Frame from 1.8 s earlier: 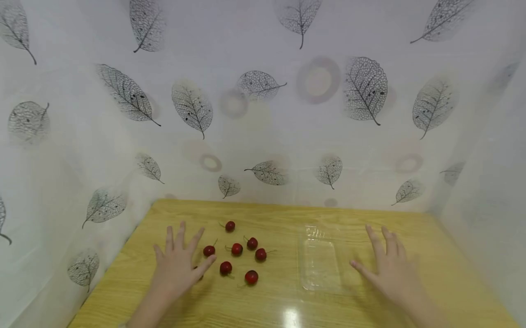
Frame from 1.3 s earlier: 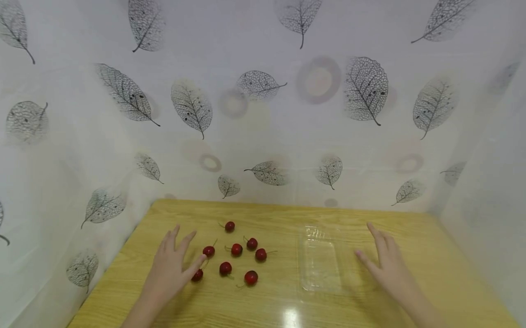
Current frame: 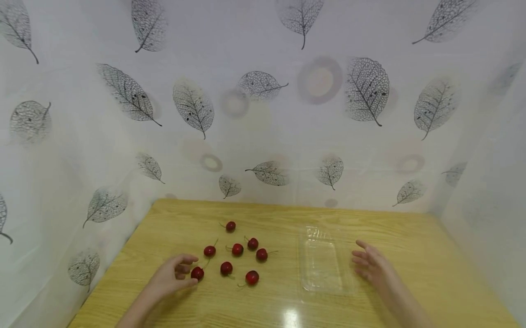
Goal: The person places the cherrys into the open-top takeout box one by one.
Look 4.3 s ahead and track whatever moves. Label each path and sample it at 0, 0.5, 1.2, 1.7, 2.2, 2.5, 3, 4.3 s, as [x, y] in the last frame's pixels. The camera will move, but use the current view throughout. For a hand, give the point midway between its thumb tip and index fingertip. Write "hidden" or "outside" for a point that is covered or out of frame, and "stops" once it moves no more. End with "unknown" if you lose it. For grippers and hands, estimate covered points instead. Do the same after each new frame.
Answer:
dark red cherry: [197, 273] [198, 273] [197, 270] [200, 267] [204, 263] [212, 259] [231, 253] [282, 244]
left hand: [197, 272] [198, 275] [199, 271] [201, 269] [205, 264] [214, 260] [233, 255] [284, 245]
right hand: [362, 246] [354, 254] [346, 259] [347, 258] [349, 259] stops

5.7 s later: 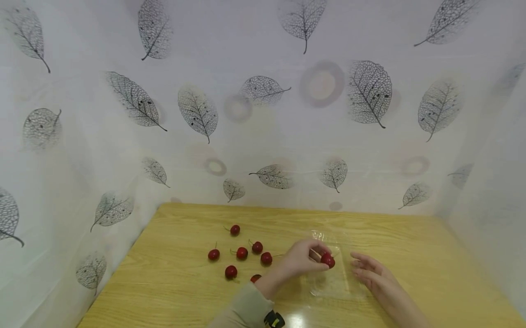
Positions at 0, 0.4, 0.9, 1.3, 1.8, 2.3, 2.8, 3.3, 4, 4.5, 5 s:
dark red cherry: [328, 261] [329, 271] [330, 275] [329, 276] [328, 271] stops
left hand: [330, 264] [330, 274] [333, 279] [332, 279] [333, 274] [329, 267] [316, 259] [301, 250] [277, 235] [261, 227] [248, 221]

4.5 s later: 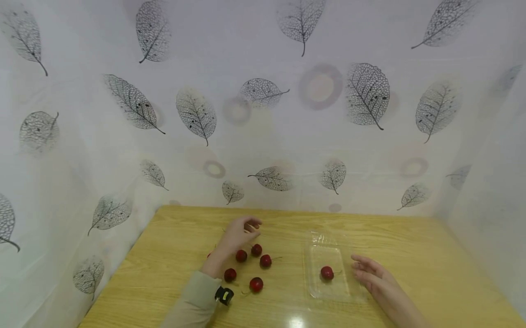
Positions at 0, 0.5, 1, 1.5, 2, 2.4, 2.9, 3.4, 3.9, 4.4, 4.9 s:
dark red cherry: [234, 233] [234, 233] [234, 233] [234, 232] [234, 232] [233, 231] [232, 230] [237, 230] [246, 230] [255, 232] [267, 234]
left hand: [260, 229] [247, 224] [239, 224] [236, 230] [235, 231] [235, 231] [233, 230] [238, 231] [247, 230] [257, 232] [269, 234]

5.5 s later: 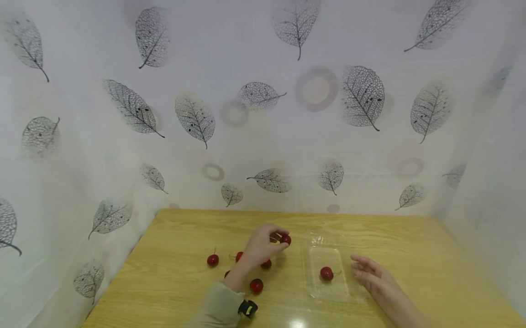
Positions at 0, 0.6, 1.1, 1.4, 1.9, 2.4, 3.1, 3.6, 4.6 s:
dark red cherry: [285, 241] [306, 245] [320, 251] [328, 258] [335, 272] [334, 281] [338, 288] stops
left hand: [289, 240] [309, 246] [324, 253] [331, 261] [337, 275] [337, 282] [338, 276] [331, 271] [303, 261]

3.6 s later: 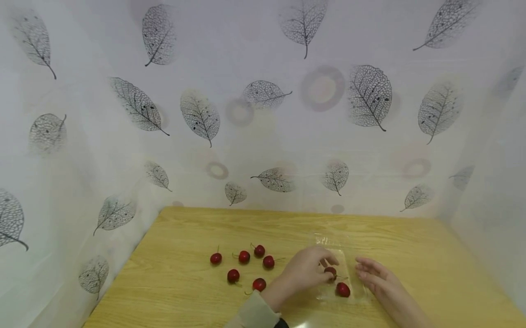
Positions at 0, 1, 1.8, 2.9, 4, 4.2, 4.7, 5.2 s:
dark red cherry: [216, 259] [216, 259] [216, 259] [216, 259] [216, 258] [216, 258] [218, 256] [226, 252]
left hand: [335, 272] [307, 261] [270, 247] [220, 248] [215, 260] [215, 260] [217, 258] [225, 255]

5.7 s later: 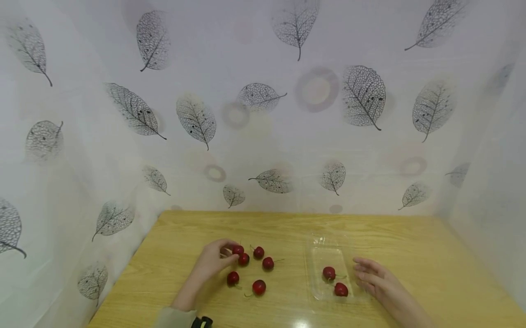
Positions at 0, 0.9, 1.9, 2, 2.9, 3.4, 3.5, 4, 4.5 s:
dark red cherry: [238, 251] [264, 246] [292, 249] [294, 250] [317, 254] [329, 262] [330, 263] [337, 268] [340, 273]
left hand: [238, 253] [265, 248] [293, 252] [295, 253] [317, 257] [330, 265] [332, 266] [338, 271] [341, 276]

